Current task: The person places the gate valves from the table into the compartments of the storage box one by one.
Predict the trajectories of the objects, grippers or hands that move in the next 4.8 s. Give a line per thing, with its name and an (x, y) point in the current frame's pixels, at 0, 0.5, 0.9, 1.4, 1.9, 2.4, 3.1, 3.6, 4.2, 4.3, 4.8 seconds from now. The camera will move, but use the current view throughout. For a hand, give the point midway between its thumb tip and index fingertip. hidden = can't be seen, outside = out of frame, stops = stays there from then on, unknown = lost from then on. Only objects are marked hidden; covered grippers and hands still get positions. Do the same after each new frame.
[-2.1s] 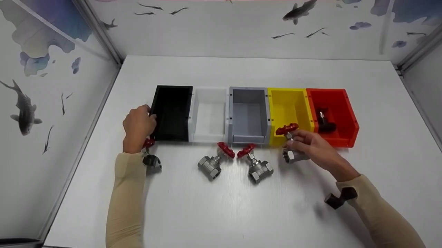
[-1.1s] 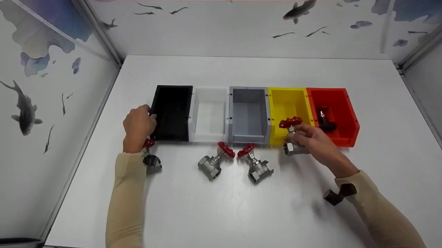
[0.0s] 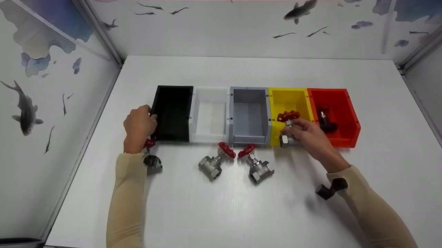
metal gate valve with red handwheel: (289, 131) (288, 126) (287, 123) (286, 122) (286, 121) (286, 120) stops
right hand: (287, 126) (285, 123) (285, 120) (285, 117) (284, 116) (284, 115) stops

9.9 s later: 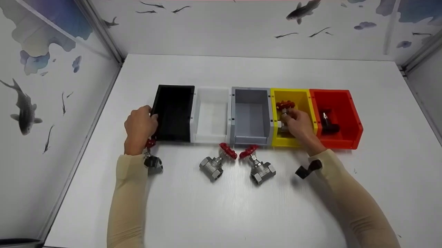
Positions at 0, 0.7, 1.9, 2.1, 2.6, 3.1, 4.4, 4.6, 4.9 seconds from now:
right hand: (286, 114) (287, 114) (286, 113) (287, 113) (287, 115) (284, 120) (275, 143) (270, 151) (268, 153)

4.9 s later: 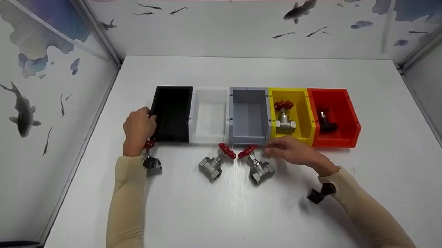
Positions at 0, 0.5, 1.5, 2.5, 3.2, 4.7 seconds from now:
right hand: (267, 153) (264, 155) (258, 157) (256, 157) (254, 158) (260, 161)

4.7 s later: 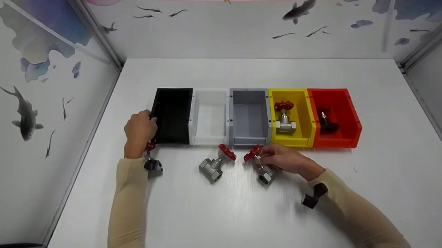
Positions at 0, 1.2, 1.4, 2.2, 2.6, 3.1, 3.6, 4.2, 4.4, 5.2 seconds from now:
metal gate valve with red handwheel: (262, 165) (261, 162) (260, 161) (257, 148) (255, 142) (253, 134) (252, 127) (250, 122) (250, 120) (247, 118)
right hand: (260, 162) (259, 161) (258, 161) (256, 149) (253, 141) (252, 134) (251, 127) (250, 120) (249, 119) (246, 117)

